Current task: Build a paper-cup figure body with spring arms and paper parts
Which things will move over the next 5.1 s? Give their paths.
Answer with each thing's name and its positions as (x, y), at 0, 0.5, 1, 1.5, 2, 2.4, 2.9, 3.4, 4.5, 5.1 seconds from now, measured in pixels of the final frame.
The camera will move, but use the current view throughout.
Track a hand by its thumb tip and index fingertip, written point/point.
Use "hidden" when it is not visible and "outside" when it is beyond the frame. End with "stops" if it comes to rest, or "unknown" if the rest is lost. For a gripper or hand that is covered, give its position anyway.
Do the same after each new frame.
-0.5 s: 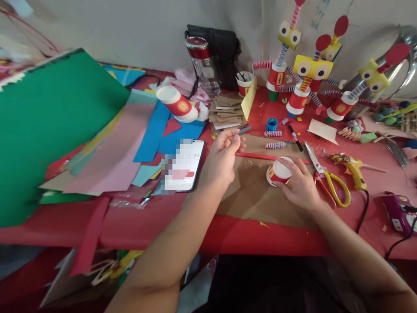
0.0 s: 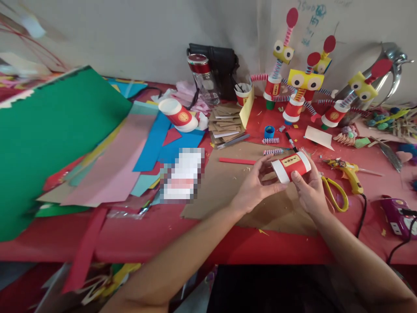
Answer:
red and white paper cup: (291, 167) (293, 167) (280, 177) (241, 144) (228, 140) (248, 155) (256, 161) (259, 156) (276, 170) (276, 170)
round cardboard disc, white on one side: hidden hidden hidden hidden (242, 145) (256, 155) (262, 162) hidden hidden hidden
short blue paper tube: (269, 133) (269, 133) (269, 133) (269, 133) (269, 132) (271, 158) (268, 166) (273, 174) hidden hidden
left hand: (288, 186)/(277, 158) (289, 187)/(271, 152) (280, 191)/(278, 169) (259, 151)/(246, 143) (229, 132)/(235, 134) (246, 142)/(254, 144) (252, 151)/(262, 153) (276, 167)/(247, 136) (271, 174)/(259, 145) (221, 138)/(209, 134)
right hand: (293, 171)/(297, 151) (292, 171)/(300, 149) (272, 189)/(283, 160) (295, 169)/(291, 177) (270, 132)/(268, 132) (273, 166)/(280, 156) (267, 174)/(267, 156) (268, 180)/(269, 169) (302, 164)/(299, 161) (315, 157)/(309, 162)

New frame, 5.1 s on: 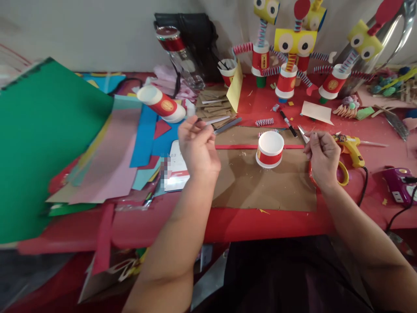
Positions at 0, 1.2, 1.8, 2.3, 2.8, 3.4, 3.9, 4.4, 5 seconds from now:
yellow hot glue gun: (351, 145) (351, 145) (351, 145) (351, 145) (351, 145) (351, 145) (351, 145) (350, 145) (322, 115)
red and white paper cup: (270, 150) (233, 135) (227, 132) (227, 132) (227, 132) (227, 132) (227, 132) (229, 132) (231, 129)
left hand: (208, 122)/(196, 119) (242, 142)/(226, 122) (231, 129)/(210, 109) (225, 129)/(216, 119) (210, 123)/(224, 131) (215, 122)/(202, 113) (213, 118)/(204, 114) (240, 134)/(226, 116) (221, 122)/(225, 121)
right hand: (311, 132)/(305, 138) (269, 166)/(263, 148) (273, 164)/(269, 153) (287, 149)/(283, 145) (300, 144)/(296, 151) (292, 147)/(291, 147) (309, 144)/(301, 155) (350, 154)/(361, 151) (313, 145)/(315, 139)

